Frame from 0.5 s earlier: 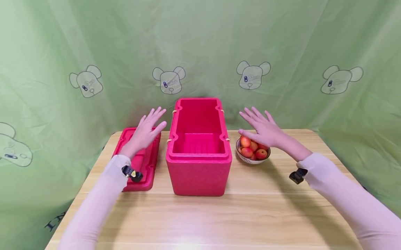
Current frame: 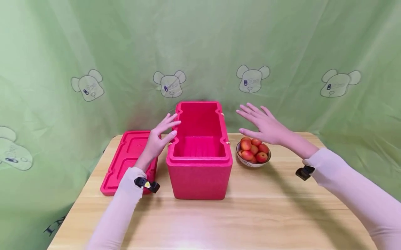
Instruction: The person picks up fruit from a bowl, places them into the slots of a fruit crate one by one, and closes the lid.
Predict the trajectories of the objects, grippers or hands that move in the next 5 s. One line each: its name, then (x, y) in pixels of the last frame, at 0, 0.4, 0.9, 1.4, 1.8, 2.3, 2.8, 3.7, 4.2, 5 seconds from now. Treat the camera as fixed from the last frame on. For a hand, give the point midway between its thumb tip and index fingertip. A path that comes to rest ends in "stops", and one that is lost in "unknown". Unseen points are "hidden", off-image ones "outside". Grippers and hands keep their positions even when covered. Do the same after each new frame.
small orange-red fruit: (247, 140) (247, 140) hidden hidden hidden (249, 140) (254, 134) (243, 103) (204, 111) (196, 127)
right hand: (247, 121) (252, 130) (253, 143) (255, 145) (255, 146) (256, 144) (265, 136) (253, 105) (216, 114) (207, 129)

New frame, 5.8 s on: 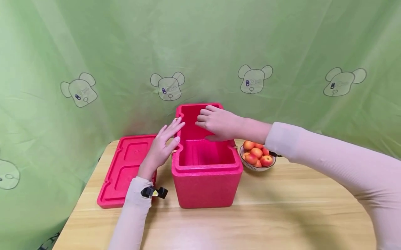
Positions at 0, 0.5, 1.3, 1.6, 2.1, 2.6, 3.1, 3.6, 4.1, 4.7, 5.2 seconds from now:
small orange-red fruit: (249, 144) (249, 144) (249, 144) (249, 144) (249, 144) (248, 144) (248, 142) (249, 137) (250, 129) (248, 113) (229, 114)
right hand: (211, 132) (217, 124) (256, 132) (257, 139) (259, 144) (256, 143) (256, 141) (257, 136) (259, 129) (258, 114) (236, 115)

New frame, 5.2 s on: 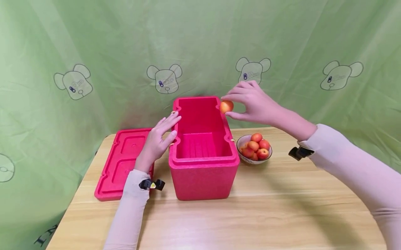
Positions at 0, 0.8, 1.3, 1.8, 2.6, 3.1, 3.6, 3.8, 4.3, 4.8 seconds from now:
small orange-red fruit: (226, 106) (201, 122) (197, 126) hidden hidden hidden hidden hidden hidden hidden
right hand: (234, 108) (209, 124) (206, 126) (207, 126) (240, 115) (253, 131) (253, 147) (255, 150) stops

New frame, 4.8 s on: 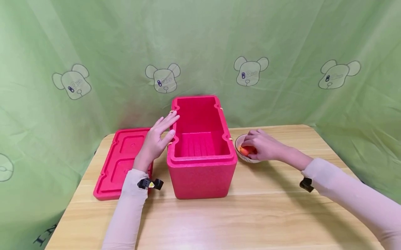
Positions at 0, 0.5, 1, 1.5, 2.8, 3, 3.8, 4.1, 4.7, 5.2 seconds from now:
small red-yellow fruit: (244, 151) (246, 144) (244, 123) (239, 113) (205, 117) (204, 119) hidden hidden hidden hidden
right hand: (255, 151) (254, 144) (254, 125) (249, 115) (215, 119) (215, 122) (214, 122) (218, 120) (248, 116) (266, 124)

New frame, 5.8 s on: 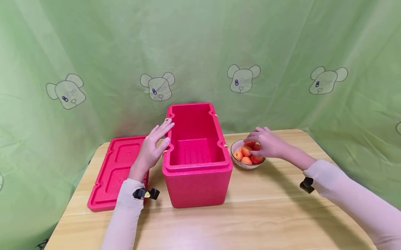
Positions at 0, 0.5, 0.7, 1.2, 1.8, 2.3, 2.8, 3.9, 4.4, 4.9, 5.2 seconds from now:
small orange fruit: (246, 151) (246, 150) (246, 150) (245, 145) (241, 123) (222, 114) (198, 119) hidden hidden hidden hidden
right hand: (256, 148) (253, 151) (252, 150) (251, 146) (248, 124) (230, 115) (208, 121) (197, 130) (211, 123) (241, 119) (253, 125)

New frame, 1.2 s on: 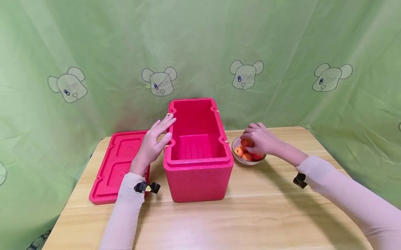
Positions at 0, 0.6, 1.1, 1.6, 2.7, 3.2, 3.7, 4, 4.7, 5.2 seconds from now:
small orange fruit: (247, 142) (243, 120) (225, 110) (201, 115) hidden hidden hidden hidden hidden hidden
right hand: (253, 143) (250, 121) (233, 112) (209, 117) (199, 126) (212, 119) (243, 116) (255, 122) (261, 138) (259, 140)

